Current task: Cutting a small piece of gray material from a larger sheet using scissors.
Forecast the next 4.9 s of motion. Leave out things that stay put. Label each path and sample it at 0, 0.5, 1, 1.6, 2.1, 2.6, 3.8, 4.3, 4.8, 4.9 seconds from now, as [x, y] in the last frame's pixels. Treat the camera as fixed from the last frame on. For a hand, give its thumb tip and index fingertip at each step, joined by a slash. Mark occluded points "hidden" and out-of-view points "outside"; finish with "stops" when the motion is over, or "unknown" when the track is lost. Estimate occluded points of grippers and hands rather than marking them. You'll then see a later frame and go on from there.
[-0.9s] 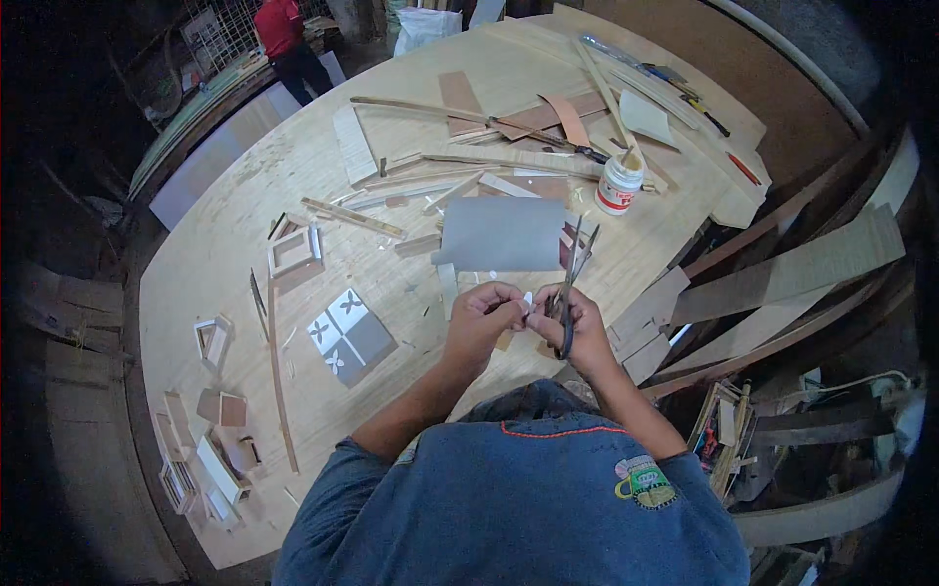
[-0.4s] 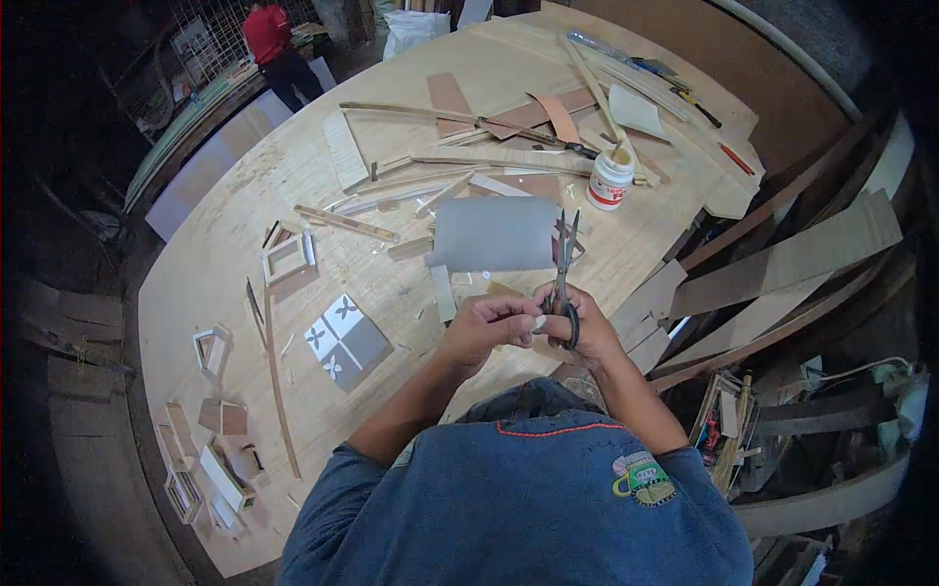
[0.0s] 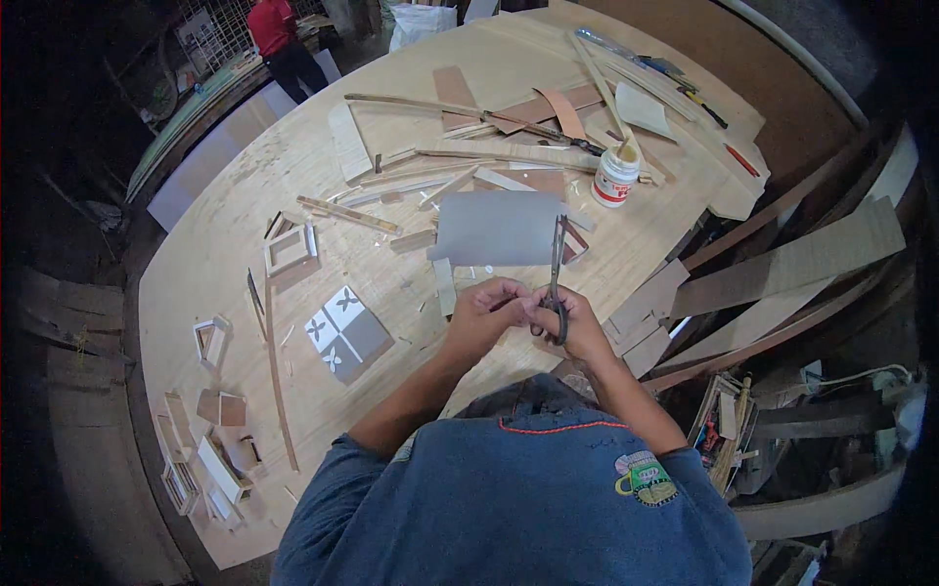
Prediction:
black-handled scissors: [555, 284] [555, 316] [544, 322] [557, 328] [559, 330] [531, 345] [535, 330] [537, 327] [539, 326] [545, 323]
small pale gray cutout piece: hidden hidden hidden hidden [496, 346] [498, 318] [519, 304] [523, 304] [527, 307] [527, 310]
left hand: [526, 302]/[529, 299] [485, 349]/[496, 334] [494, 372]/[494, 366] [486, 370]/[497, 358] [481, 366]/[494, 357] [500, 320]/[494, 286] [517, 308]/[502, 274] [521, 309]/[506, 273] stops
right hand: [529, 312]/[531, 305] [540, 341]/[541, 330] [539, 343]/[533, 347] [551, 353]/[545, 353] [550, 356]/[546, 356] [526, 379]/[533, 357] [518, 366]/[543, 347] [516, 366]/[544, 346] [519, 364]/[545, 345] [522, 358]/[545, 342]

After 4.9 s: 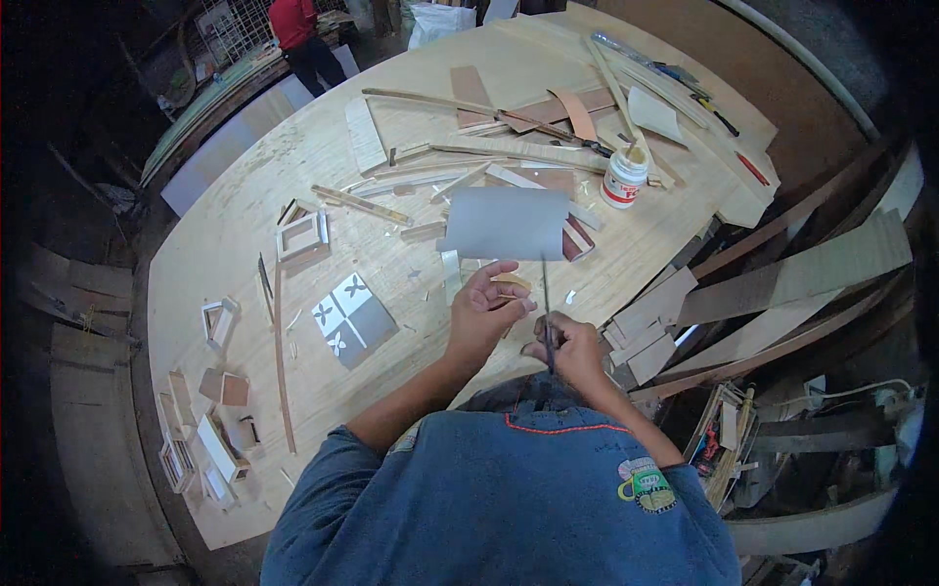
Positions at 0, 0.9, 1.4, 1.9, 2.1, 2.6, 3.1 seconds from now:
black-handled scissors: [547, 318] [579, 284] [580, 284] [579, 282] [569, 287] [520, 331] [520, 335]
small pale gray cutout piece: [530, 303] [539, 315] [540, 319] [539, 316] [535, 316] hidden hidden
left hand: [526, 304]/[513, 269] [531, 320]/[527, 276] [531, 327]/[534, 333] [532, 321]/[534, 328] [528, 322]/[531, 329] [499, 307]/[506, 296] [490, 320]/[492, 312]
right hand: [523, 351]/[546, 336] [546, 314]/[555, 292] [546, 317]/[552, 293] [546, 313]/[553, 289] [539, 315]/[545, 294] [514, 355]/[516, 347] [532, 357]/[525, 362]

